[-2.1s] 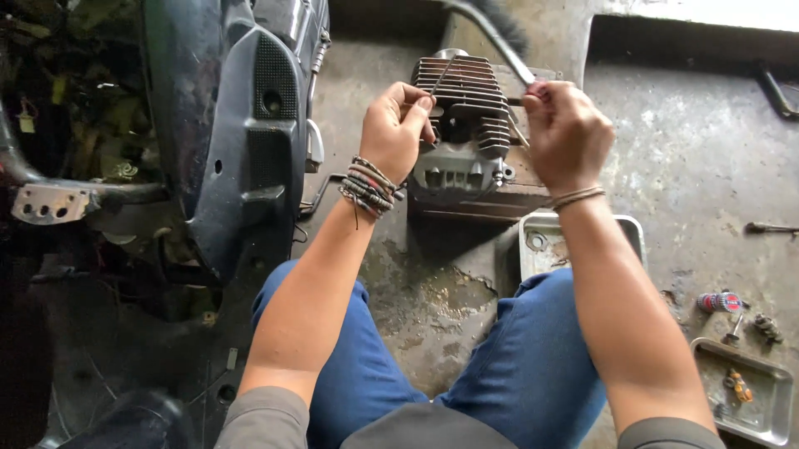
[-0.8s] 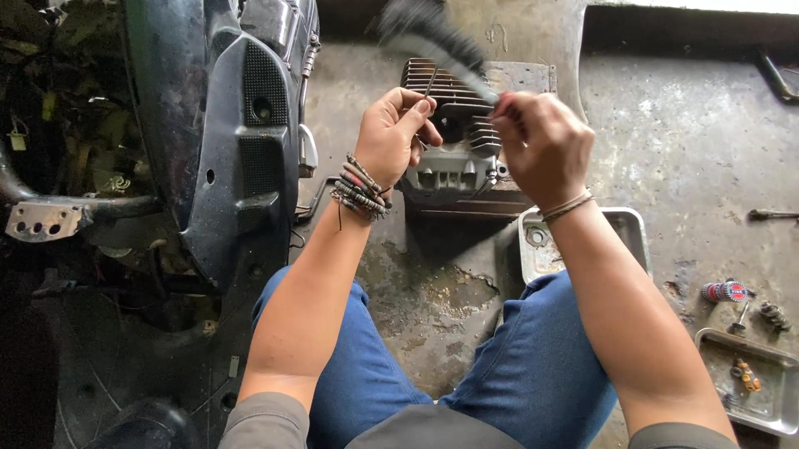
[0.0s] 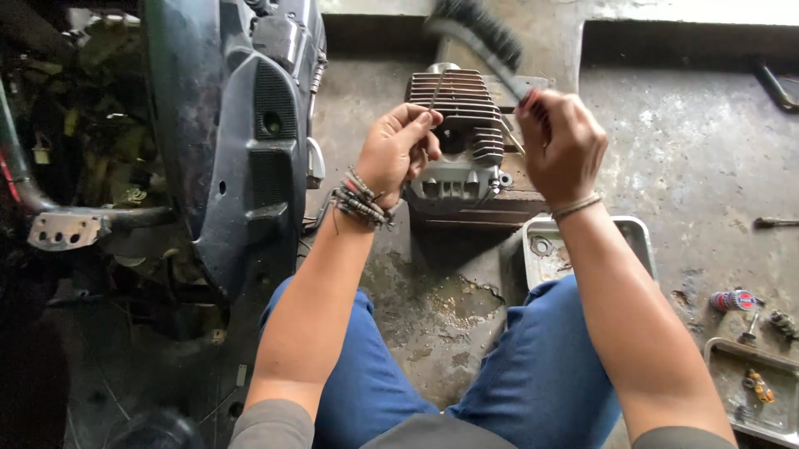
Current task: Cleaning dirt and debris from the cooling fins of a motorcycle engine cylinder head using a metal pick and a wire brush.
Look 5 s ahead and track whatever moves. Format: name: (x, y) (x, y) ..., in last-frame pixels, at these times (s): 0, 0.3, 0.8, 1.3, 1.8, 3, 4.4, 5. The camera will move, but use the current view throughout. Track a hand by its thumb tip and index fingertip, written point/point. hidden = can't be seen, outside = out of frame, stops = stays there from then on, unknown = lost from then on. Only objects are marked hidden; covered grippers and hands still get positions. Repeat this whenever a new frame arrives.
wire brush with red handle: (499, 67) (501, 72) (513, 74) (480, 94) (466, 104) (469, 109) (464, 111) (483, 90)
T-handle metal pick: (423, 132) (421, 134) (417, 136) (410, 141) (409, 146) (414, 149) (402, 148) (391, 123)
left hand: (423, 116)/(435, 117) (423, 116)/(436, 120) (418, 111)/(436, 116) (410, 111)/(430, 116) (412, 105)/(431, 113) (413, 104)/(431, 112) (417, 112)/(422, 116) (386, 102)/(392, 106)
right hand: (522, 106)/(530, 103) (513, 109)/(533, 99) (530, 111)/(546, 102) (504, 130)/(516, 121) (483, 132)/(501, 120) (487, 134)/(502, 121) (488, 136)/(508, 117) (503, 131)/(523, 115)

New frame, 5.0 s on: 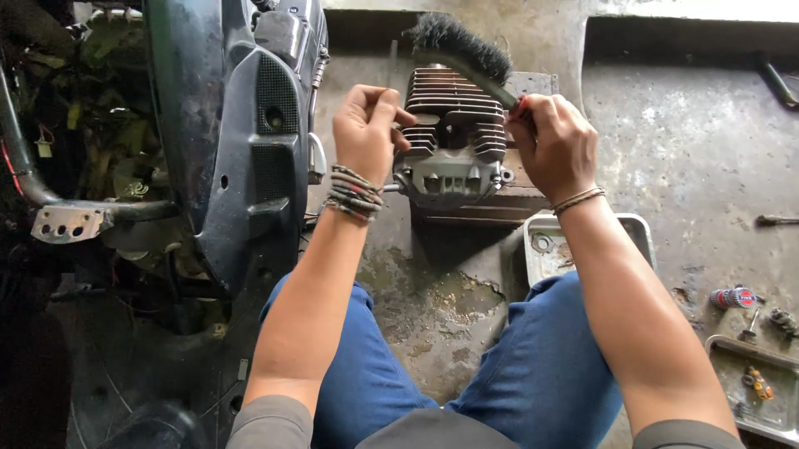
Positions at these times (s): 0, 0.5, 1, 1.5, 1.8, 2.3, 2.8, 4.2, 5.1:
wire brush with red handle: (484, 81) (545, 62) (511, 124) (505, 135) (518, 122) stops
T-handle metal pick: (391, 115) (401, 113) (400, 132) (388, 123) (382, 117) (445, 118) (542, 125) (542, 93) (560, 85)
finned engine cylinder head: (453, 133) (453, 133) (453, 133) (453, 133) (453, 133) (453, 133) (453, 133) (454, 124) (464, 109)
left hand: (386, 93)/(392, 97) (400, 96)/(406, 97) (401, 112)/(412, 102) (384, 100)/(390, 88) (360, 85)/(360, 70) (401, 101)/(402, 93) (465, 118)/(468, 105) (407, 103)/(387, 101) (477, 133)/(435, 54)
right hand: (504, 123)/(524, 106) (552, 99)/(562, 96) (529, 154)/(543, 148) (518, 151)/(536, 141) (469, 171)/(455, 140) (487, 132)/(470, 113) (514, 97)/(496, 107) (527, 82)/(520, 95) (529, 70)/(514, 67)

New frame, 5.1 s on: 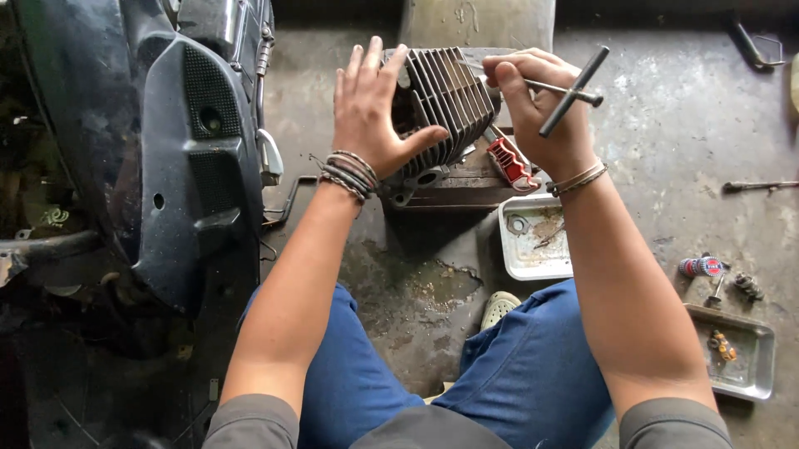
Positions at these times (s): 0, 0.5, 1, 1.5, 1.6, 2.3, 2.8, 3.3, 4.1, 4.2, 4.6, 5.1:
T-handle metal pick: (534, 85) (518, 88) (505, 87) (500, 89) (503, 86) (499, 97) (503, 105) (492, 112) (497, 109) (494, 109) (494, 110) (485, 115)
finned engine cylinder head: (432, 115) (429, 114) (426, 114) (427, 117) (426, 118) (426, 122) (424, 127) (420, 131) stops
left hand: (450, 134)/(401, 49) (445, 126)/(408, 58) (443, 122)/(407, 60) (444, 121)/(410, 62) (445, 122)/(409, 62) (445, 124)/(411, 67) (441, 129)/(410, 74) (441, 134)/(412, 84) stops
right hand: (500, 69)/(484, 64) (492, 73)/(480, 81) (479, 77)/(476, 89) (474, 74)/(480, 85) (473, 73)/(482, 92) (469, 81)/(481, 99) (477, 92)/(474, 100) (465, 101)/(468, 110) (468, 96)/(472, 108) (468, 97)/(473, 109) (468, 98)/(475, 110) (465, 104)/(470, 112)

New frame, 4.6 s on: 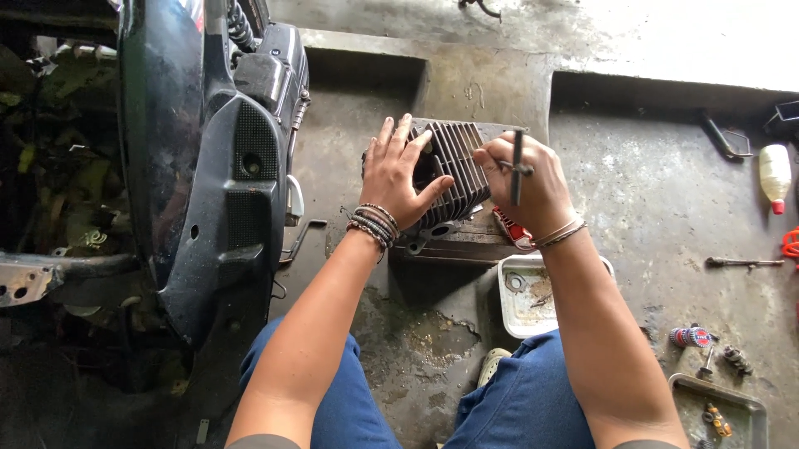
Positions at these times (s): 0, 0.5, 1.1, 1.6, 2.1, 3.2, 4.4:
right hand: (480, 151)/(485, 162) (477, 155)/(480, 162) (476, 161)/(469, 155) (483, 158)/(470, 152) (483, 153)/(470, 154) (478, 143)/(468, 144) (485, 143)/(475, 144)

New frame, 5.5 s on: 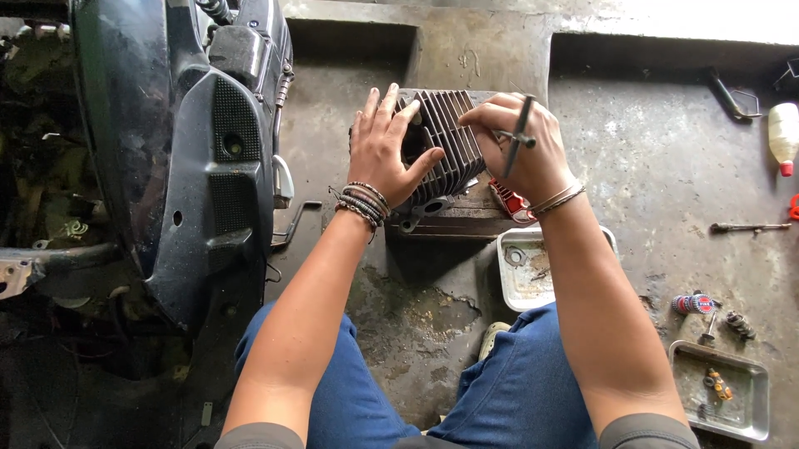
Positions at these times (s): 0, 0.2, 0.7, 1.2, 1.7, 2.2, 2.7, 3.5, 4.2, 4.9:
T-handle metal pick: (504, 133) (508, 130) (506, 127) (525, 134) (527, 126) (548, 108) (536, 116) (550, 99) stops
right hand: (477, 124)/(466, 126) (481, 126)/(470, 125) (478, 124)/(468, 126) (489, 131)/(479, 136) (489, 132)/(478, 131) (510, 115)/(500, 107) (499, 116)/(487, 108) (507, 110)/(498, 102) (505, 110)/(494, 106) (507, 102)/(500, 97)

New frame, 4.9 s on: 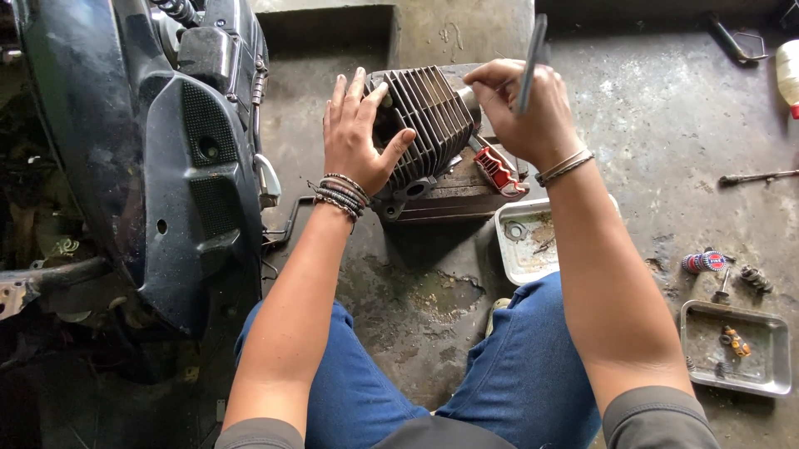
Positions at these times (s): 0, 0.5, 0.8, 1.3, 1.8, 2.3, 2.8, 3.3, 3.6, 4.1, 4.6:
T-handle metal pick: (514, 77) (515, 65) (510, 71) (491, 74) (485, 86) (477, 73) (479, 75) (481, 73) (472, 95) (458, 94) (466, 88)
right hand: (478, 84)/(470, 80) (484, 79)/(473, 76) (473, 79)/(459, 72) (461, 83)/(448, 77) (451, 94)/(437, 78) (448, 87)/(438, 87) (449, 88)/(439, 83) (451, 79)/(439, 73) (440, 97)/(427, 90) (430, 98)/(422, 93) (431, 92)/(425, 91)

